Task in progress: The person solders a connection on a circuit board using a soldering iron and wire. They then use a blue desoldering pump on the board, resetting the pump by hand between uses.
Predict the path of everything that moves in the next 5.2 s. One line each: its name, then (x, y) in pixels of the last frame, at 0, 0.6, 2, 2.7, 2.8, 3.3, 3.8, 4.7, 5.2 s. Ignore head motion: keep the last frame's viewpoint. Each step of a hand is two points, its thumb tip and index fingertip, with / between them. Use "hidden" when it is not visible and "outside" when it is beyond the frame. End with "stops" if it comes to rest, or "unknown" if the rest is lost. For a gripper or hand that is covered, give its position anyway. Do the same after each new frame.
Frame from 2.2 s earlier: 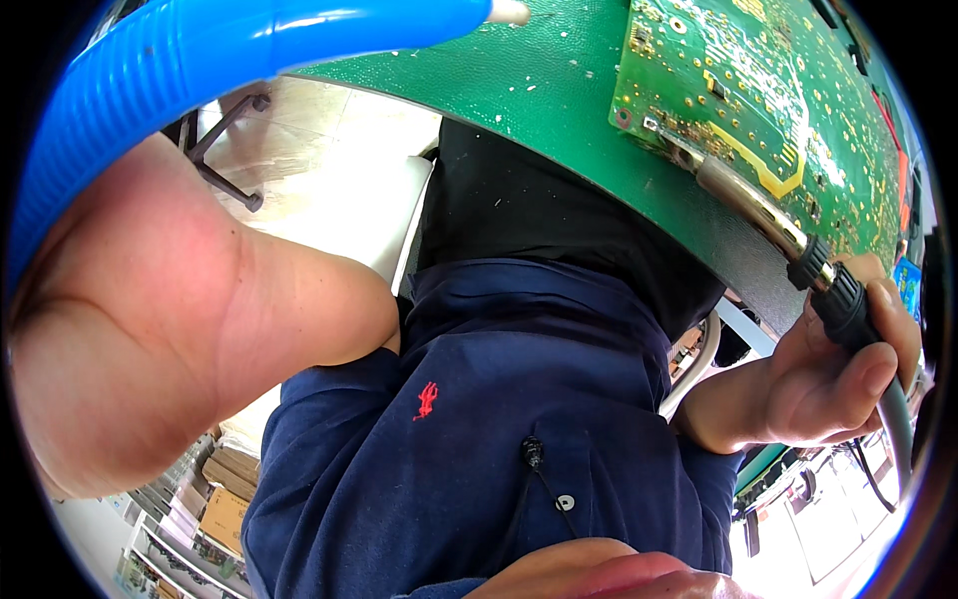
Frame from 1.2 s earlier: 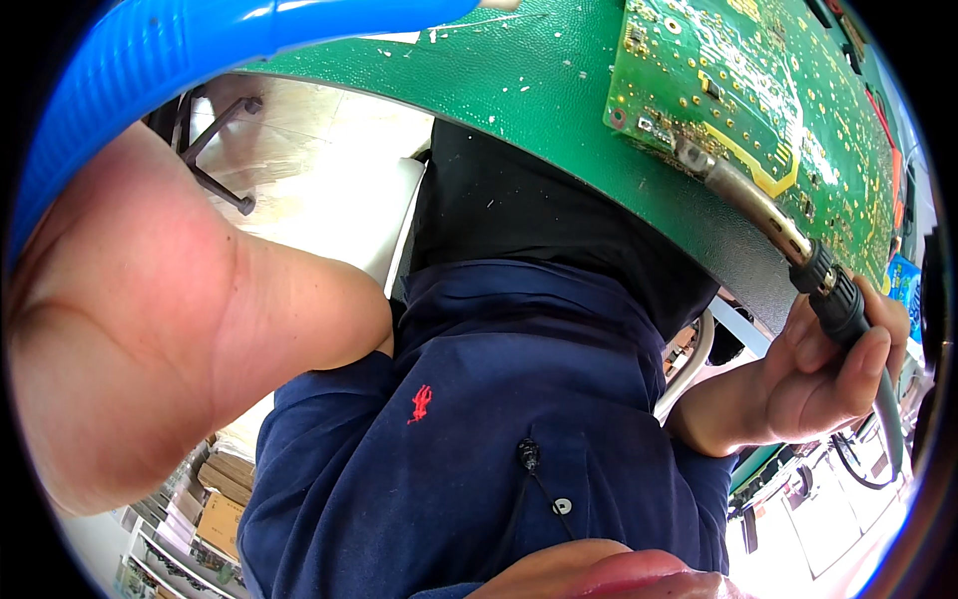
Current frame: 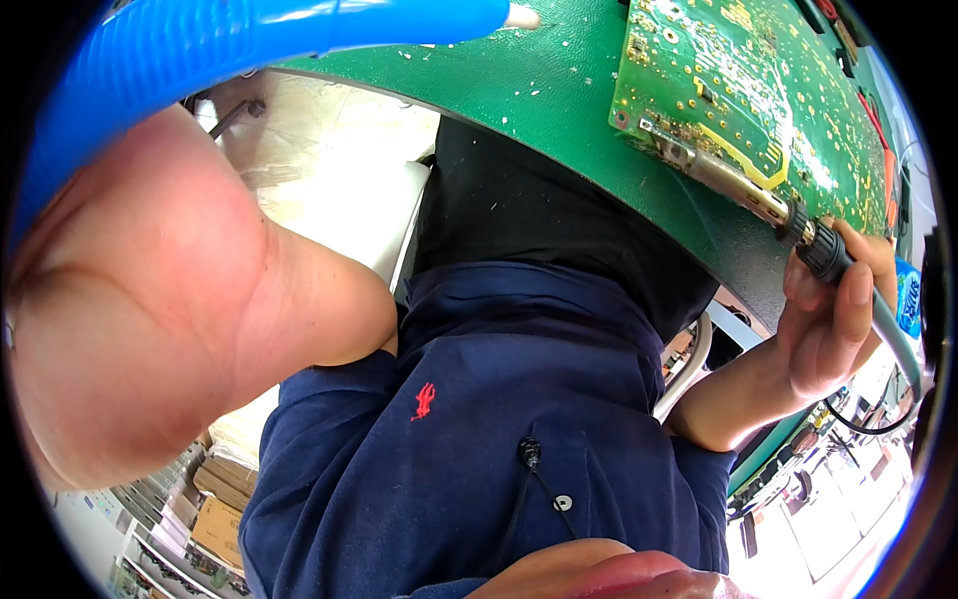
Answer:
blue desoldering pump: (87, 96) hidden (683, 248) (612, 264) (607, 306) (542, 356) (555, 324) (572, 327) (608, 345)
black-handled soldering iron: (820, 250) (866, 277) (880, 358) (869, 385) (899, 350) (775, 423) (687, 321) (726, 391) (762, 388)
right hand: (871, 276)/(837, 211) (884, 357)/(890, 270) (792, 493)/(850, 336) (802, 480)/(854, 377) (823, 459)/(866, 361) (769, 590)/(751, 439) (609, 473)/(660, 351) (587, 485)/(683, 418) (584, 478)/(702, 415)

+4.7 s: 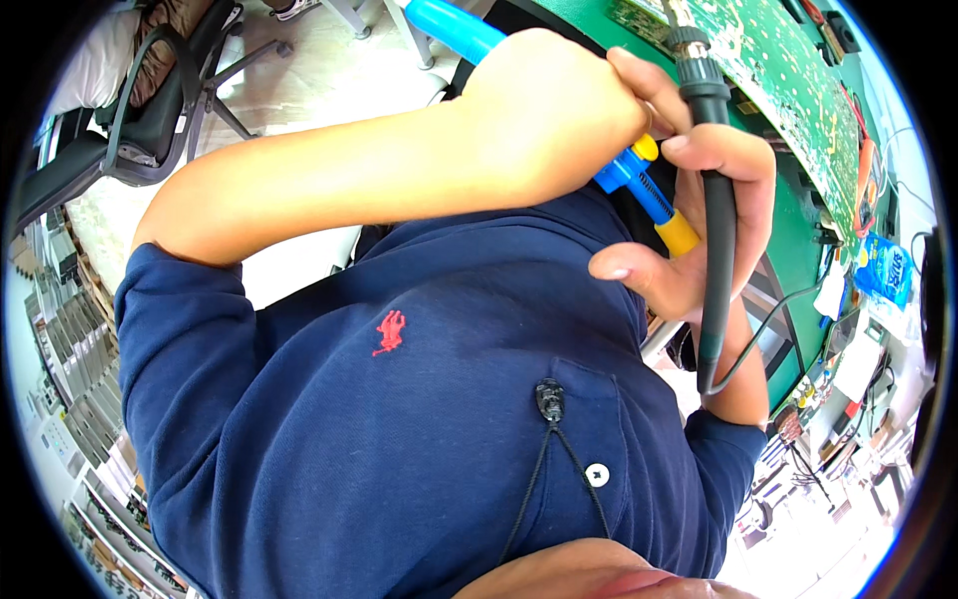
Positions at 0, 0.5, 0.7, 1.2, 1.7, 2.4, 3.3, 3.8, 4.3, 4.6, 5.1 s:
blue desoldering pump: (569, 120) (596, 139) (611, 140) (629, 124) (618, 121) (627, 25) outside outside outside outside outside
black-handled soldering iron: (704, 90) (744, 89) (811, 116) hidden (880, 116) hidden hidden hidden hidden hidden hidden
left hand: (574, 145)/(607, 128) (620, 165)/(640, 150) (620, 165)/(645, 144) (646, 145)/(650, 127) (647, 140)/(620, 125) (697, 77)/(655, 16) outside outside outside outside outside
right hand: (589, 283)/(679, 136) (585, 276)/(692, 115) (619, 337)/(745, 181) (803, 326)/(858, 235) (897, 335)/(903, 248) unknown

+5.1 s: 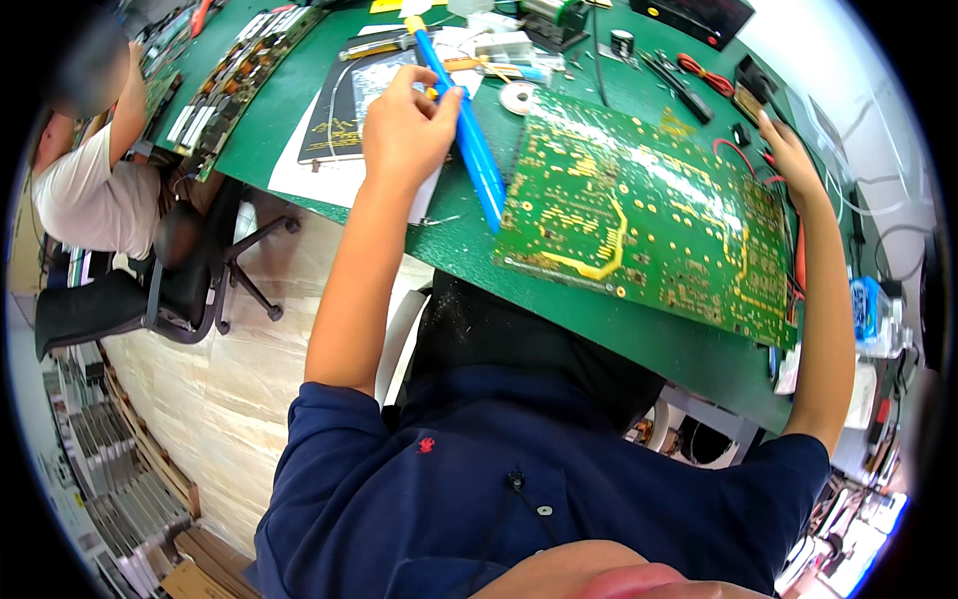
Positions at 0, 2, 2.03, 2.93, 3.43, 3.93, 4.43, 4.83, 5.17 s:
blue desoldering pump: (461, 120) (456, 126) (456, 126) (456, 126) (456, 126) (456, 126) (474, 135) (453, 107) (421, 101)
left hand: (458, 93)/(434, 88) (478, 278)/(449, 243) (475, 269)/(446, 242) (497, 287)/(472, 244) (454, 298)/(441, 273) (460, 308)/(470, 271) (461, 161)/(464, 151) (465, 97)/(467, 101) (384, 76)/(424, 75)
right hand: (761, 115)/(769, 120) (805, 496)/(823, 397) (802, 497)/(821, 398) (798, 505)/(815, 421) (525, 431)/(531, 397) (507, 392)/(505, 361) (589, 414)/(602, 378) (595, 402)/(609, 374) (580, 393)/(589, 366)

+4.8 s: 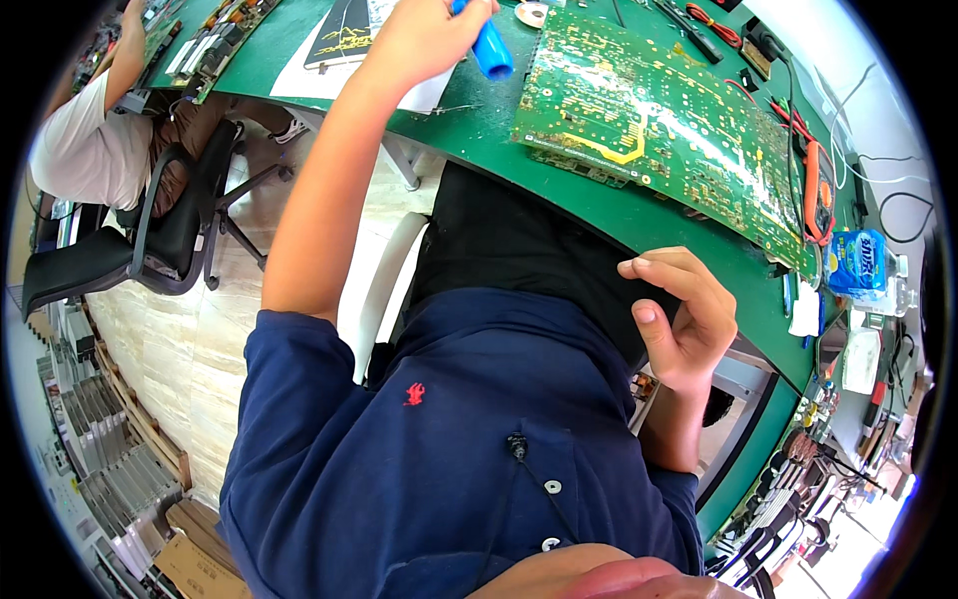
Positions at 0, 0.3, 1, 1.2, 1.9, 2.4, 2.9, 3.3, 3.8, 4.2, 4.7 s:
blue desoldering pump: (472, 18) outside (486, 31) (565, 62) (600, 109) (588, 101) (553, 110) (529, 167) (521, 236) (528, 233) (546, 228)
left hand: outside/(488, 9) outside (493, 48)/(510, 18) (529, 152)/(561, 133) (576, 143)/(564, 97) (556, 110)/(542, 89) (526, 115)/(524, 83) (505, 168)/(508, 136) (527, 251)/(500, 206) (527, 244)/(507, 206) (547, 226)/(543, 204)
right hand: (626, 298)/(641, 263) (610, 282)/(621, 249) (647, 237)/(651, 206) (758, 170)/(760, 114) (880, 211)/(891, 176) (750, 128)/(830, 153) (811, 182)/(819, 184) (758, 289)/(741, 232) (799, 454)/(705, 289) (774, 441)/(701, 299) (698, 387)/(649, 262)

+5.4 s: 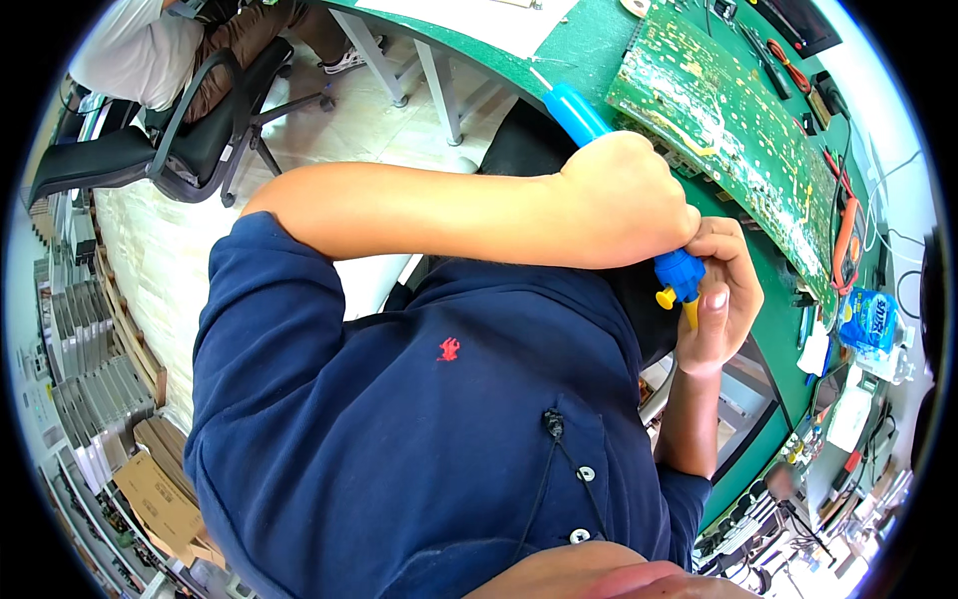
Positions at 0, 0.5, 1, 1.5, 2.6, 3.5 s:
blue desoldering pump: (651, 225) (616, 161) (612, 200) (593, 221) (562, 13) (597, 1)
left hand: (652, 224)/(640, 217) (627, 181)/(621, 147) (626, 272)/(599, 193) (611, 288)/(579, 211) (588, 16)/outside (607, 16)/outside
right hand: (712, 291)/(692, 235) (786, 317)/(751, 236) (803, 348)/(746, 302) (847, 394)/(769, 300) (879, 298)/(887, 251) (599, 266)/(604, 243)

